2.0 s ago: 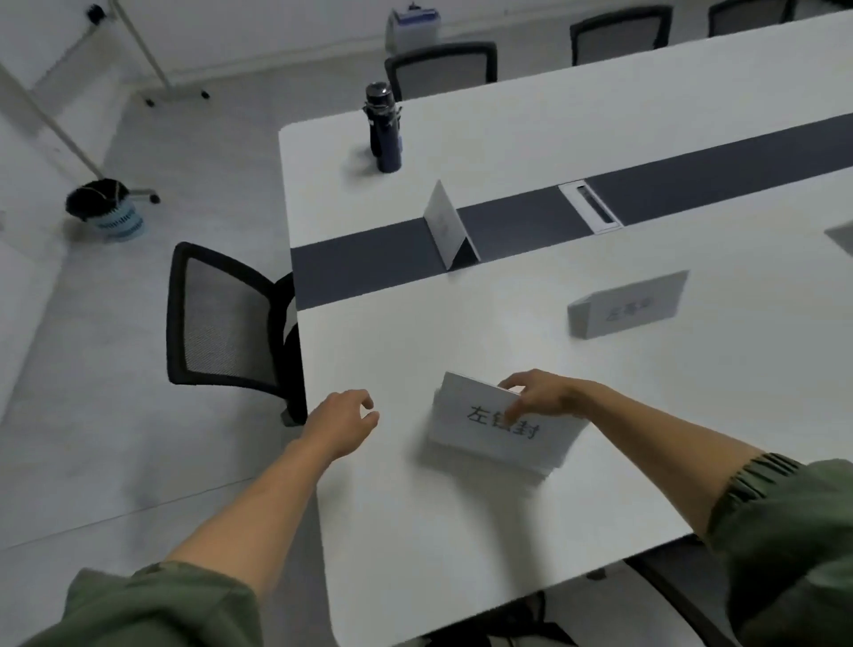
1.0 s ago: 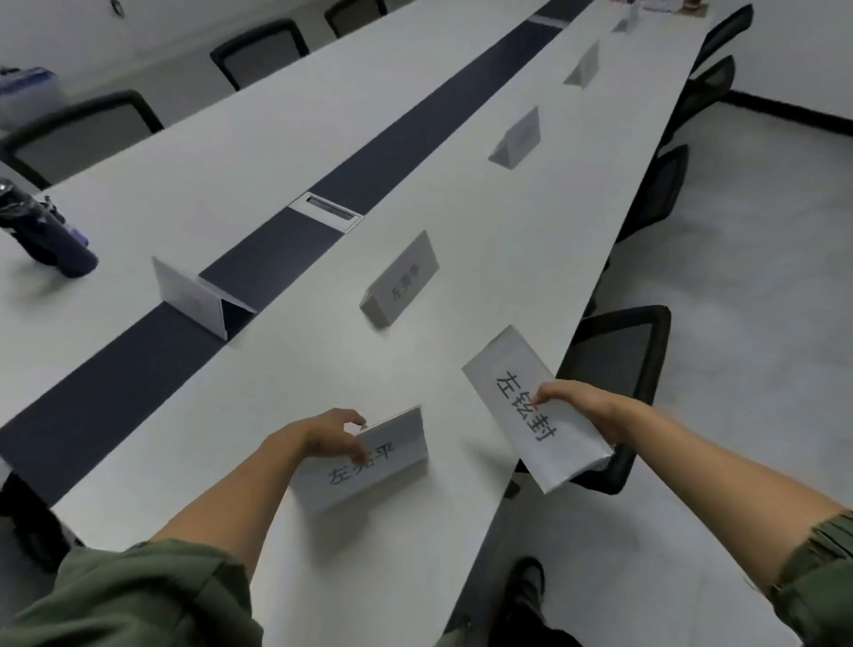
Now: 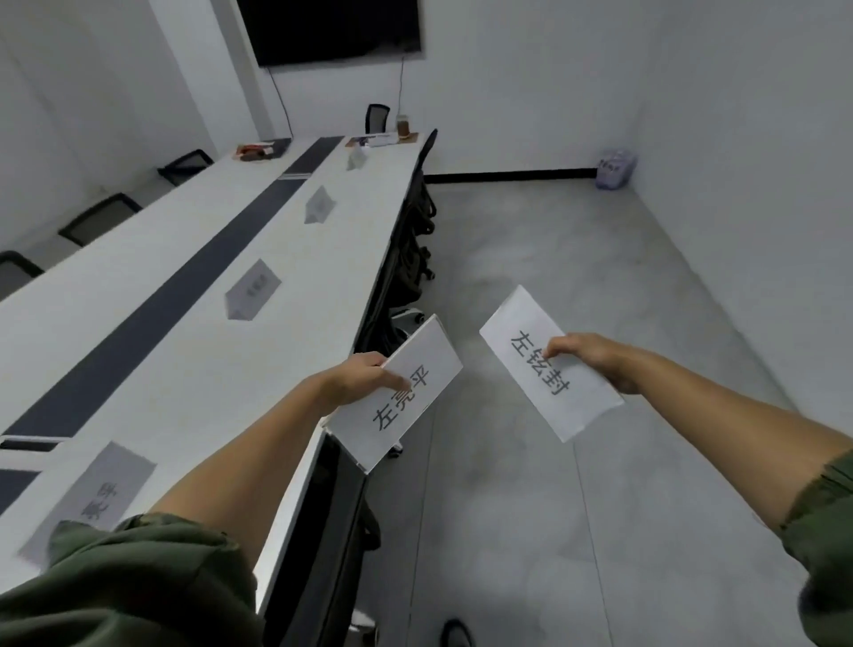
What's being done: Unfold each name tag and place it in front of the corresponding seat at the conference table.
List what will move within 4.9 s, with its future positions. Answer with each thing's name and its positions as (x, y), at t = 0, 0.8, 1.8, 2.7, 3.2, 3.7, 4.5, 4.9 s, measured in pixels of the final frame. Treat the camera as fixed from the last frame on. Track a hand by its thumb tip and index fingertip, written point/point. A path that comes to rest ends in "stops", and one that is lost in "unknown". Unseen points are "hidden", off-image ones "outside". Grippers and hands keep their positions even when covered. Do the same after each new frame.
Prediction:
white name tag 左铉封: (548, 364) (636, 217) (611, 122) (570, 99) (536, 86) (489, 84) (418, 90) (385, 96)
white name tag 左亮平: (396, 394) (535, 222) (550, 135) (531, 114) (505, 100) (472, 98) (410, 105) (391, 106)
left hand: (404, 386)/(400, 384) (547, 212)/(540, 211) (558, 127)/(552, 128) (537, 106)/(529, 111) (510, 94)/(504, 97) (474, 93)/(470, 96) (411, 99)/(404, 105) (390, 102)/(386, 106)
right hand: (544, 357)/(539, 364) (633, 209)/(630, 218) (610, 118)/(609, 123) (569, 95)/(568, 99) (534, 84)/(534, 86) (487, 82)/(486, 85) (416, 88)/(414, 92) (385, 94)/(382, 98)

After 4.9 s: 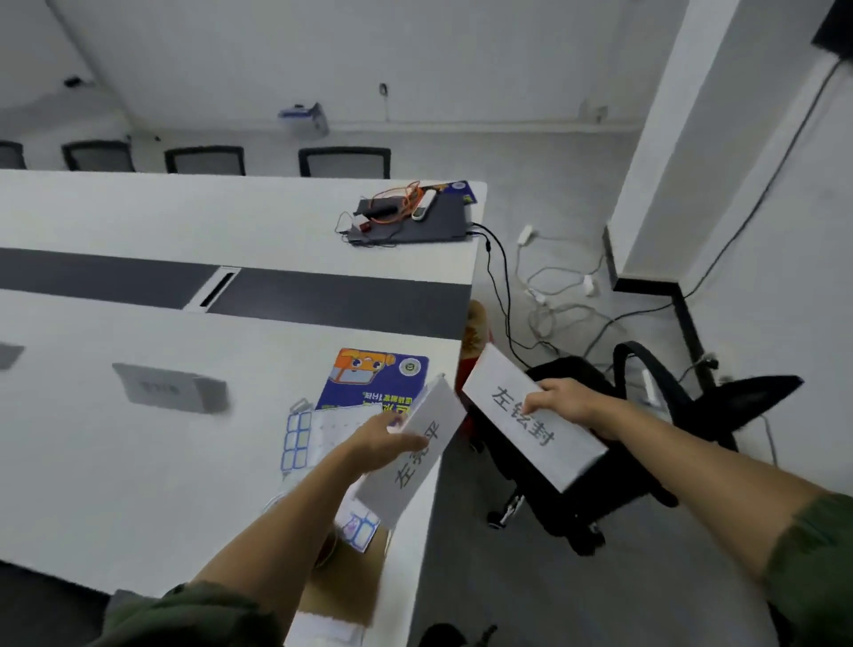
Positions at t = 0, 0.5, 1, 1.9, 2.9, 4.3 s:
white name tag 左铉封: (532, 416) (424, 322) (367, 288) (342, 248) (308, 234) (297, 218)
white name tag 左亮平: (413, 451) (341, 396) (314, 376) (333, 312) (332, 321) (327, 284)
left hand: (428, 445)/(413, 430) (350, 385)/(333, 380) (321, 362)/(298, 367) (338, 308)/(323, 314) (307, 327)/(279, 323) (322, 286)/(312, 277)
right hand: (521, 411)/(522, 405) (426, 331)/(431, 332) (362, 299)/(375, 306) (342, 262)/(353, 266) (328, 252)/(333, 249) (374, 281)/(376, 274)

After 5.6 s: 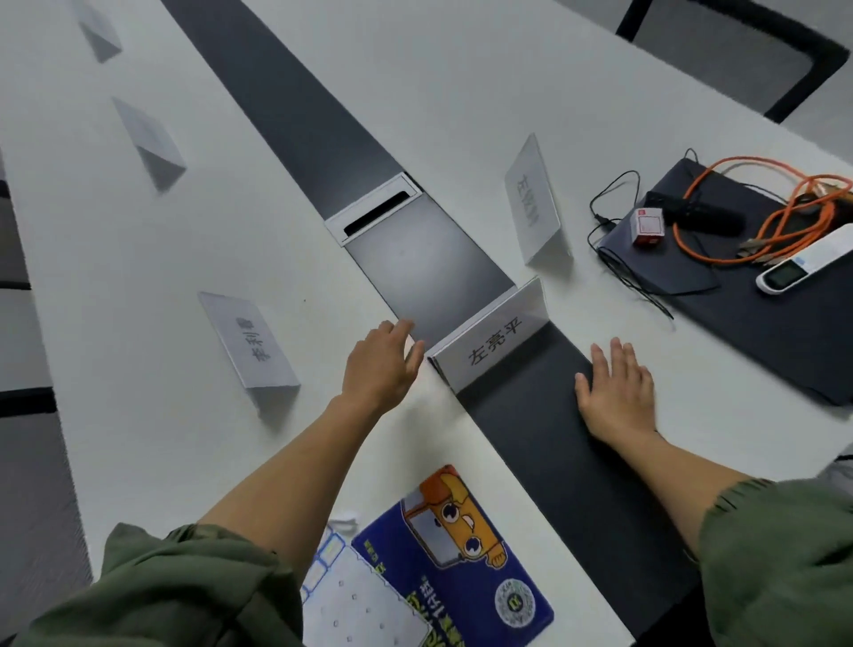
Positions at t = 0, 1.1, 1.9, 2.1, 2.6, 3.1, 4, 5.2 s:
left hand: (420, 338)/(411, 319) outside outside outside outside outside outside outside
right hand: (581, 377)/(601, 348) outside outside outside outside outside outside outside

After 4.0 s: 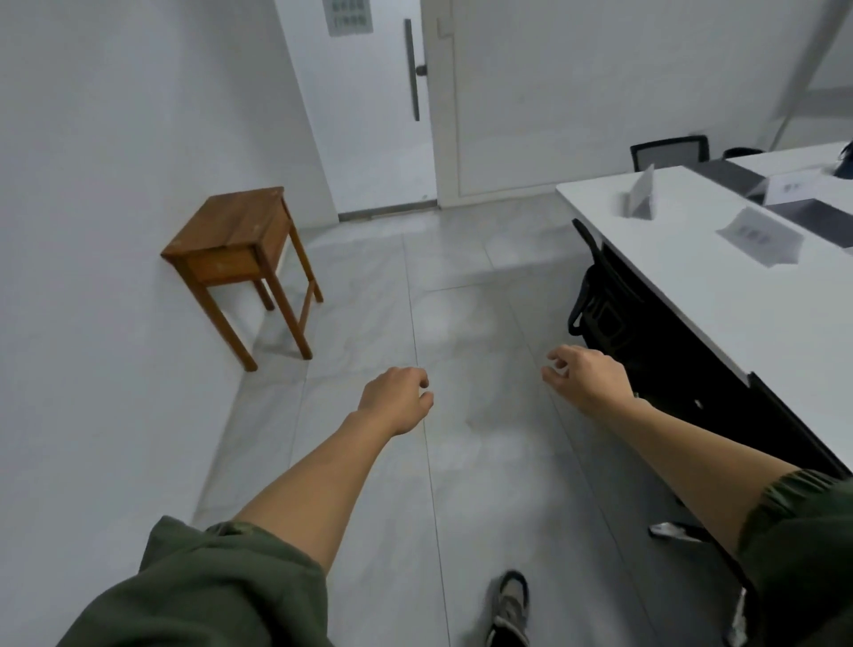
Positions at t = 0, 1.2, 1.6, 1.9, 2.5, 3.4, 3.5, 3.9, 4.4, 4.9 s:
white name tag 张春源: (642, 193) (642, 193) (642, 193) (639, 195) (649, 226) (676, 234) (670, 241) (662, 243) (700, 192) (676, 201)
white name tag 李国杰: hidden hidden hidden hidden hidden (636, 184) (635, 191) (634, 193) (625, 170) (606, 179)
left hand: (429, 388)/(424, 380) (479, 168)/(479, 173) (519, 150)/(517, 155) (547, 151)/(546, 155) (585, 160)/(585, 165) (638, 178)/(659, 183) (638, 184)/(652, 193) (631, 186)/(650, 198) (624, 164)/(640, 171) (608, 175)/(623, 181)
right hand: (543, 367)/(548, 357) (540, 169)/(546, 171) (580, 151)/(587, 156) (616, 150)/(624, 154) (638, 176)/(641, 187) (679, 173)/(672, 190) (677, 181)/(668, 197) (674, 184)/(664, 199) (692, 132)/(686, 150) (670, 143)/(663, 159)

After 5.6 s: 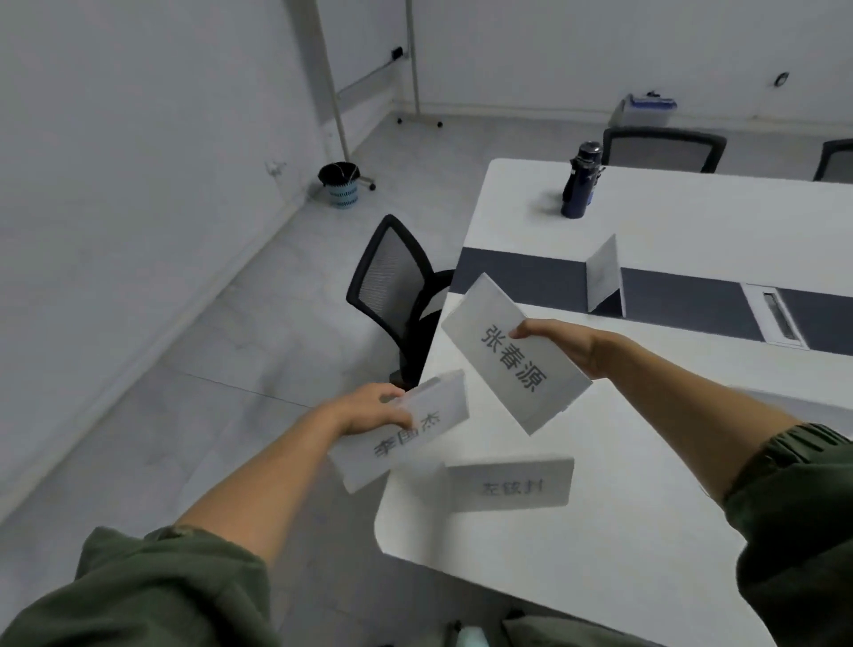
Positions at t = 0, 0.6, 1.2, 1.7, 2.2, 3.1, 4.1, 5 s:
white name tag 张春源: (514, 355) (213, 396) (177, 261) (213, 192) (284, 147) (382, 90) (511, 75) (628, 67)
white name tag 李国杰: (401, 432) (23, 500) (55, 308) (123, 212) (214, 145) (331, 75) (473, 42) (610, 34)
left hand: (416, 429)/(409, 401) (32, 486)/(60, 457) (64, 298)/(70, 296) (127, 202)/(136, 207) (218, 139)/(228, 146) (335, 74)/(341, 80) (478, 46)/(485, 55) (614, 46)/(624, 54)
right hand: (513, 336)/(507, 356) (211, 381)/(224, 391) (174, 254)/(192, 265) (204, 184)/(223, 198) (276, 135)/(286, 147) (379, 80)/(381, 85) (511, 61)/(512, 70) (634, 53)/(633, 65)

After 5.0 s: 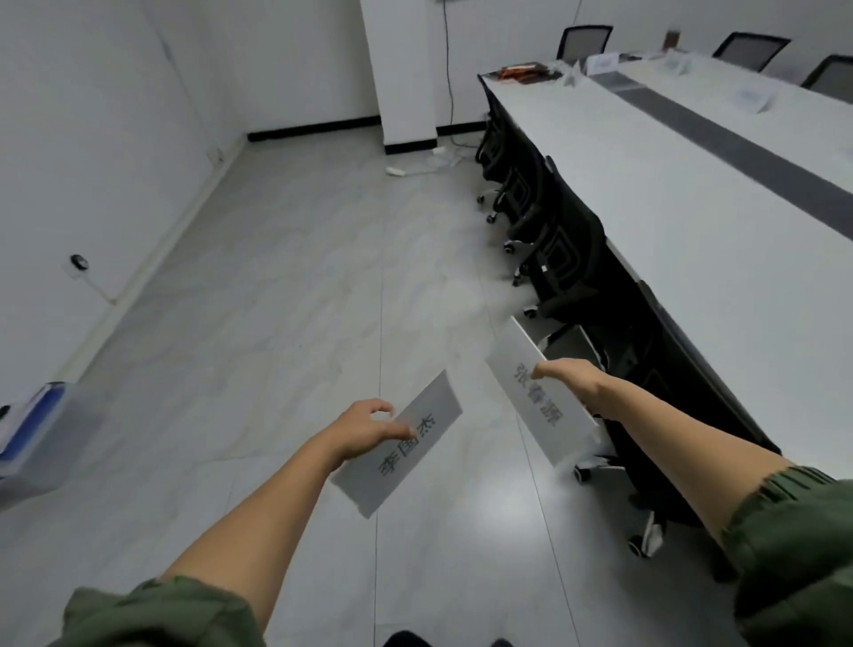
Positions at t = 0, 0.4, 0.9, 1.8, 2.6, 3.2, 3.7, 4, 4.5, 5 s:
white name tag 张春源: (542, 392) (576, 274) (674, 234) (799, 268) (808, 265) (810, 262) (812, 297) (827, 314) outside outside
white name tag 李国杰: (400, 444) (451, 298) (556, 220) (696, 223) (727, 214) stops
left hand: (415, 434)/(397, 411) (467, 286)/(455, 284) (572, 213)/(567, 219) (707, 215)/(706, 221) (738, 205)/(740, 216) (820, 247)/outside (812, 279)/(818, 273) (821, 301)/(817, 299) outside outside
right hand: (530, 374)/(533, 380) (571, 259)/(574, 270) (675, 218)/(676, 230) (803, 257)/(797, 273) (813, 251)/(818, 269) (851, 359)/outside outside outside stops

